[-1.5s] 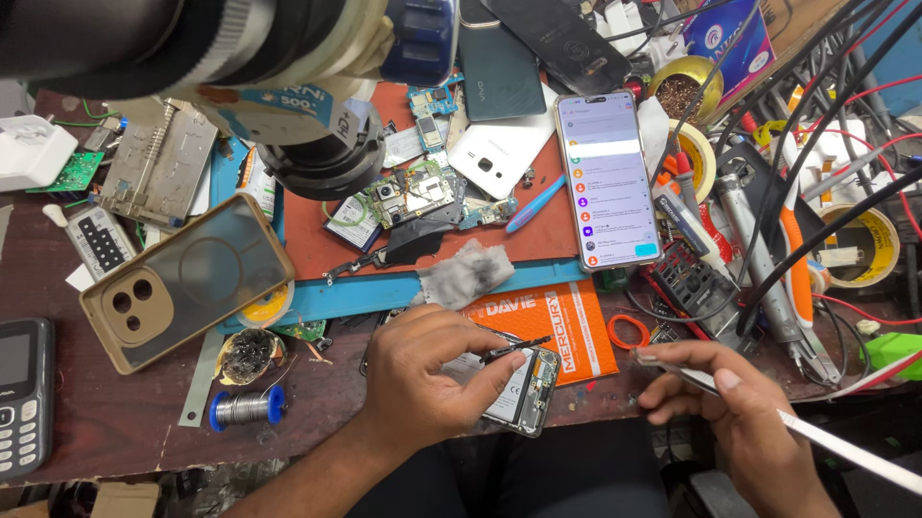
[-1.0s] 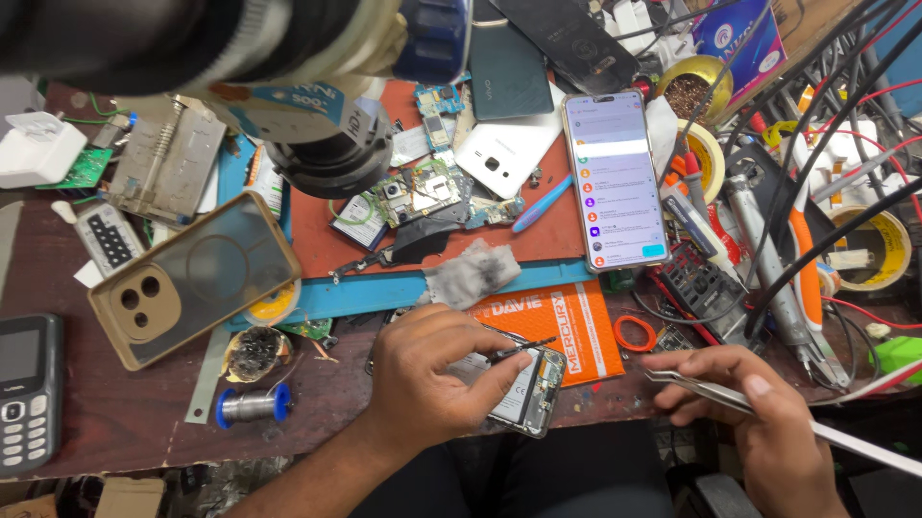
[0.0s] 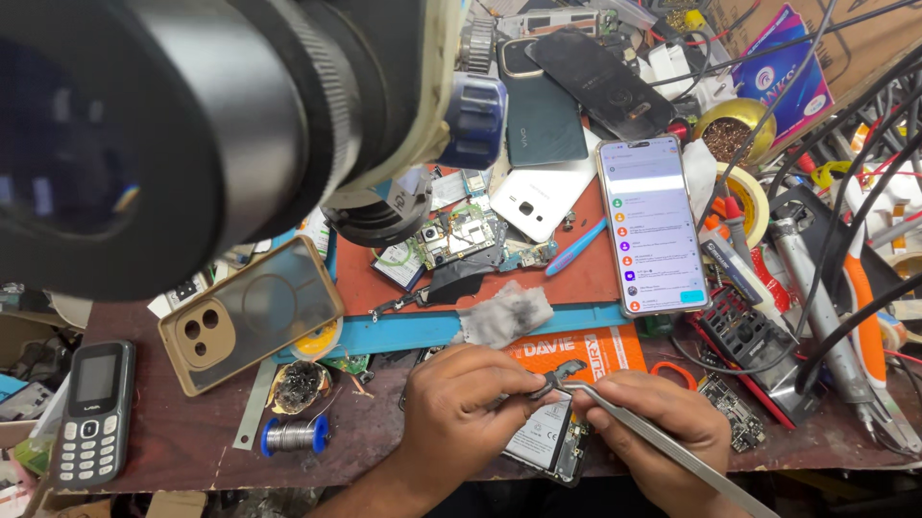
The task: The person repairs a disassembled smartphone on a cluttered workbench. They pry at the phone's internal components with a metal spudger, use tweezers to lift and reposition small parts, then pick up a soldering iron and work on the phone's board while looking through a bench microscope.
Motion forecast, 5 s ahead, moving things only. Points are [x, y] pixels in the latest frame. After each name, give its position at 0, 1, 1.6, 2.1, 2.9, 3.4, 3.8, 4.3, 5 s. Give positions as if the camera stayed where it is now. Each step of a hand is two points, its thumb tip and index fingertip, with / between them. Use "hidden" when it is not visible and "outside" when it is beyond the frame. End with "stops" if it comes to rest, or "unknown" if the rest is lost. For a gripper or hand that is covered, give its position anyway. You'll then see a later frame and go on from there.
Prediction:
metal tweezers: [680, 452] [693, 435] [704, 433] [685, 450] [680, 461] [679, 473] [655, 495] [634, 501] [632, 505]
small black phone speaker module: [556, 377] [558, 383] [547, 390] [539, 391] [540, 390] [542, 391] [540, 391] [544, 389] [548, 389]
left hand: [544, 398]/[532, 381] [548, 405]/[537, 388] [562, 409]/[539, 386] [559, 411]/[534, 385] [561, 411]/[527, 396] [558, 413]/[529, 394] [552, 409]/[530, 390] stops
right hand: [596, 419]/[596, 390] [595, 416]/[601, 407] [605, 406]/[618, 392] [590, 417]/[605, 409] [582, 421]/[600, 413] [580, 428]/[604, 421] [572, 428]/[596, 434] [567, 437]/[591, 441] [557, 439]/[586, 448]

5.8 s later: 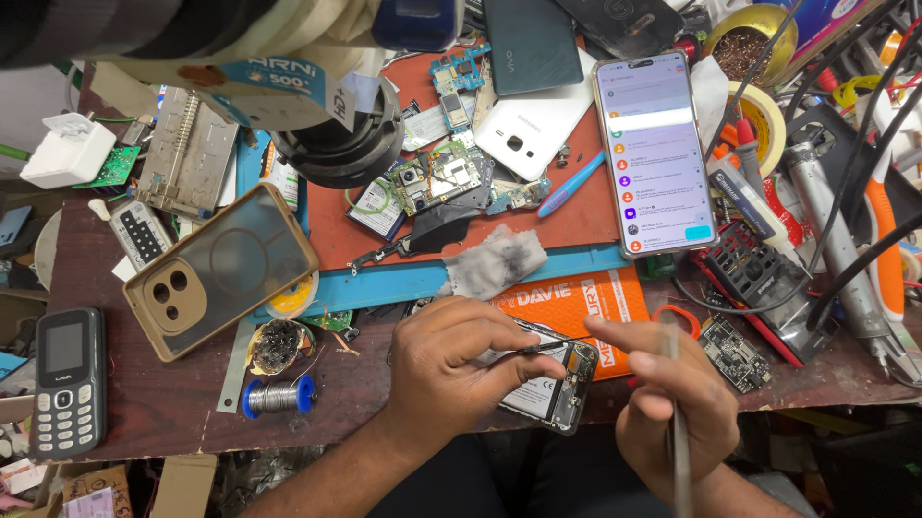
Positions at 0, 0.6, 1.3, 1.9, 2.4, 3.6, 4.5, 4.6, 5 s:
metal tweezers: [678, 432] [645, 426] [630, 416] [641, 414] [648, 411] [703, 416] [698, 409] [706, 409] [735, 425]
small black phone speaker module: [540, 347] [541, 348] [564, 343] [566, 339] [570, 337] [560, 344] [558, 345] [559, 344] [560, 322]
left hand: [560, 375]/[528, 345] [560, 367]/[528, 346] [560, 370]/[513, 350] [560, 367]/[512, 352] [543, 358]/[518, 346] [523, 345]/[518, 347] [512, 338]/[515, 344] [513, 337]/[512, 343] [517, 327]/[513, 336]
right hand: [641, 398]/[641, 351] [598, 389]/[599, 365] [567, 355]/[606, 364] [581, 352]/[608, 360] [580, 356]/[615, 362] [661, 358]/[667, 350] [632, 351]/[642, 356] [645, 352]/[650, 356] [738, 362]/[705, 331]

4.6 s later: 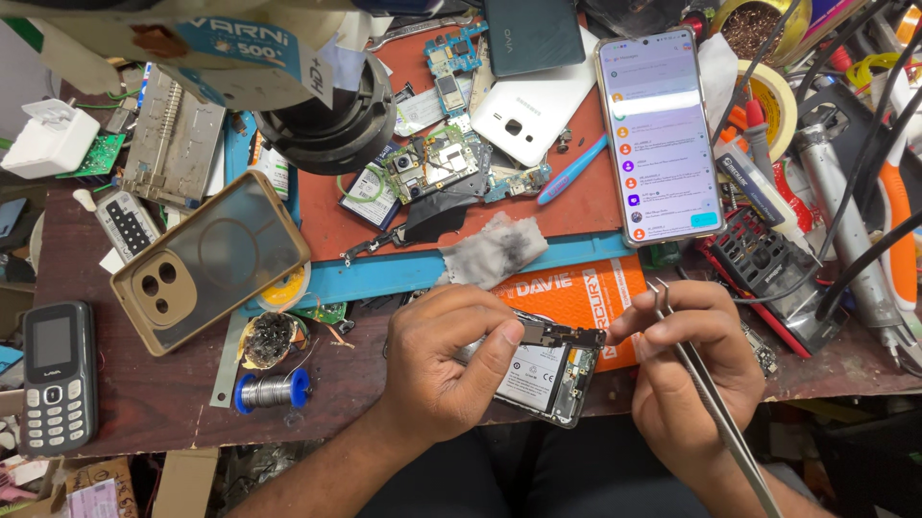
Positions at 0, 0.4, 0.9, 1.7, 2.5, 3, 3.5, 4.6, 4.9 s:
metal tweezers: [709, 400] [739, 417] [705, 397] [681, 405] [674, 394] [687, 405] [676, 387] [712, 380] [713, 380]
small black phone speaker module: [559, 335] [560, 313] [560, 312] [572, 323] [575, 350] [591, 345] [582, 342] [586, 325] [584, 328]
left hand: [512, 328]/[512, 334] [517, 318]/[512, 327] [519, 318]/[515, 327] [511, 329]/[513, 329] [531, 352]/[536, 322] [543, 341]/[537, 332] [546, 351]/[544, 336] [562, 372]/[562, 353] [562, 362]/[559, 349]
right hand: [647, 342]/[652, 346] [742, 353]/[709, 321] [673, 329]/[647, 326] [605, 342]/[653, 352] [620, 339]/[647, 358] [629, 343]/[666, 372] [612, 331]/[643, 347] [618, 329]/[674, 332] [619, 334]/[678, 334]

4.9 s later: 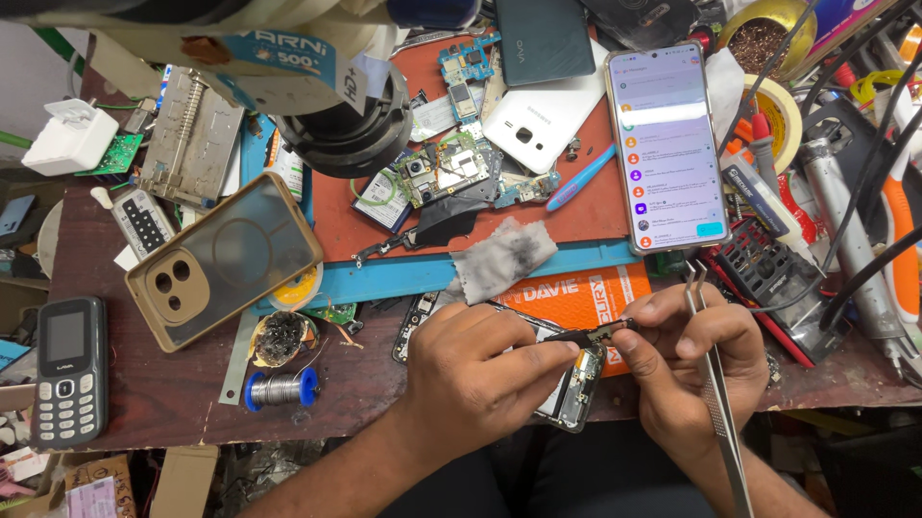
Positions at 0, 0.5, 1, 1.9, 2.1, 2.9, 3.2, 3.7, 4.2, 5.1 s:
metal tweezers: [717, 388] [727, 388] [727, 386] [691, 385] [689, 384] [696, 380] [695, 381] [691, 386] [690, 387] [708, 394]
small black phone speaker module: [589, 334] [591, 342] [585, 347] [593, 341] [595, 346] [594, 343] [589, 349] [589, 350] [589, 354] [586, 363]
left hand: [568, 367]/[565, 355] [566, 367]/[559, 347] [554, 367]/[556, 353] [560, 362]/[564, 350] [561, 366]/[567, 352] [530, 355]/[537, 345] [542, 373]/[541, 362] [542, 375]/[545, 362] [556, 372]/[554, 363] [553, 372]/[551, 361]
right hand: [623, 341]/[683, 342] [633, 339]/[690, 358] [631, 346]/[688, 358] [600, 355]/[661, 345] [592, 377]/[659, 348] [609, 347]/[669, 336] [603, 355]/[664, 338] [600, 356]/[657, 339] [600, 355]/[659, 340] [618, 362]/[682, 355]

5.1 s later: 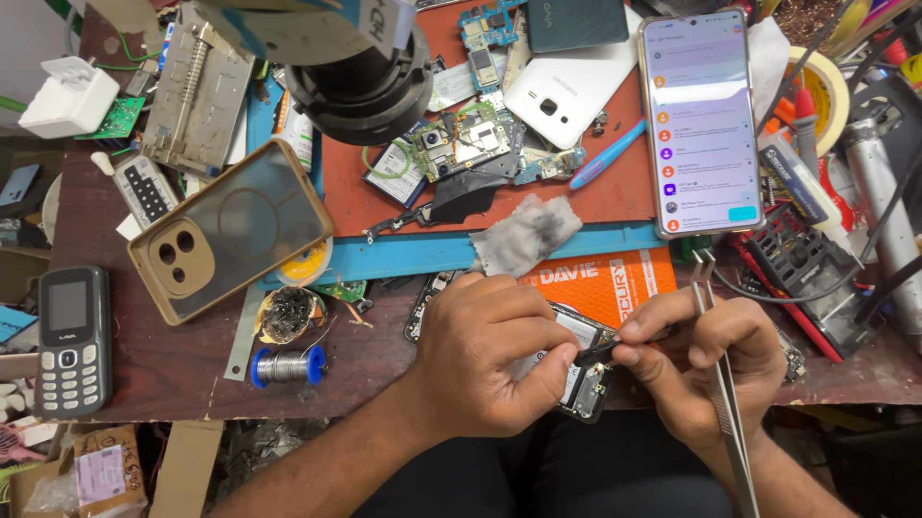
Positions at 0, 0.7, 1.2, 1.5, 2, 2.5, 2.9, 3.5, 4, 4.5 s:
metal tweezers: [725, 386] [713, 404] [717, 395] [716, 382] [685, 396] [665, 386] [720, 424] [657, 423] [656, 396] [666, 391]
small black phone speaker module: [599, 350] [595, 362] [600, 362] [607, 343] [585, 314] [591, 334] [626, 377] [593, 367] [591, 343] [585, 339]
disassembled smartphone with exposed battery: [545, 360] [545, 360] [545, 360] [545, 360] [545, 360] [545, 360] [545, 360] [536, 339] [506, 328] [506, 326]
left hand: [566, 358]/[564, 347] [567, 367]/[552, 361] [575, 368]/[553, 365] [585, 364]/[565, 361] [556, 334]/[542, 335] [560, 348]/[548, 344] [585, 346]/[568, 341] [547, 345]/[561, 327] [569, 369]/[595, 305] [567, 391]/[568, 351]
right hand: [631, 350]/[699, 345] [614, 372]/[688, 375] [618, 368]/[692, 362] [619, 358]/[687, 342] [577, 372]/[670, 339] [561, 377]/[658, 354] [603, 422]/[699, 395] [580, 410]/[643, 407] [584, 393]/[633, 362] [589, 393]/[645, 357]

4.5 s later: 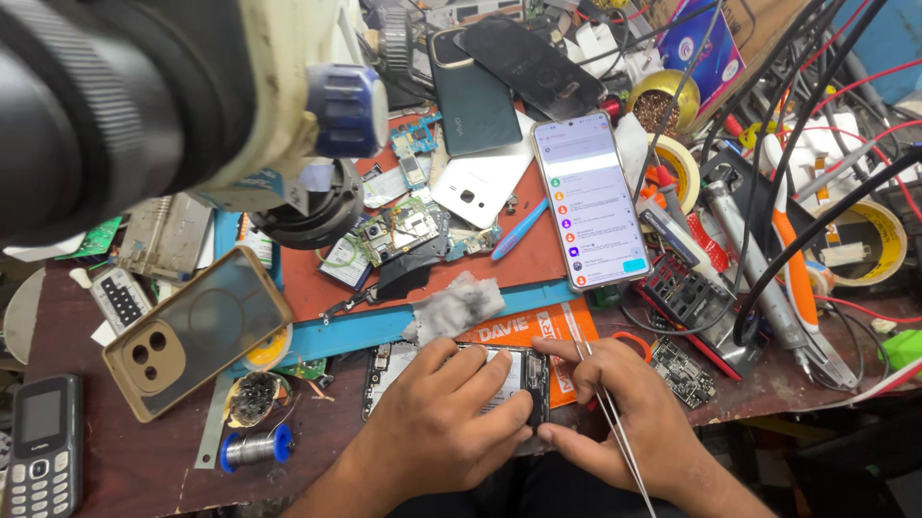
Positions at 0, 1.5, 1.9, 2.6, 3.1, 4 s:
metal tweezers: [615, 426] [631, 413] [631, 410] [636, 405] [609, 413] [610, 415]
left hand: [526, 438]/[521, 400] [501, 412]/[505, 391] [504, 429]/[504, 397] [506, 427]/[504, 397] [542, 446]/[513, 400] [535, 445]/[503, 415]
right hand: [550, 437]/[592, 396] [568, 397]/[614, 384] [562, 367]/[605, 360] [568, 365]/[607, 358] [550, 380]/[589, 377] [549, 383]/[590, 377]

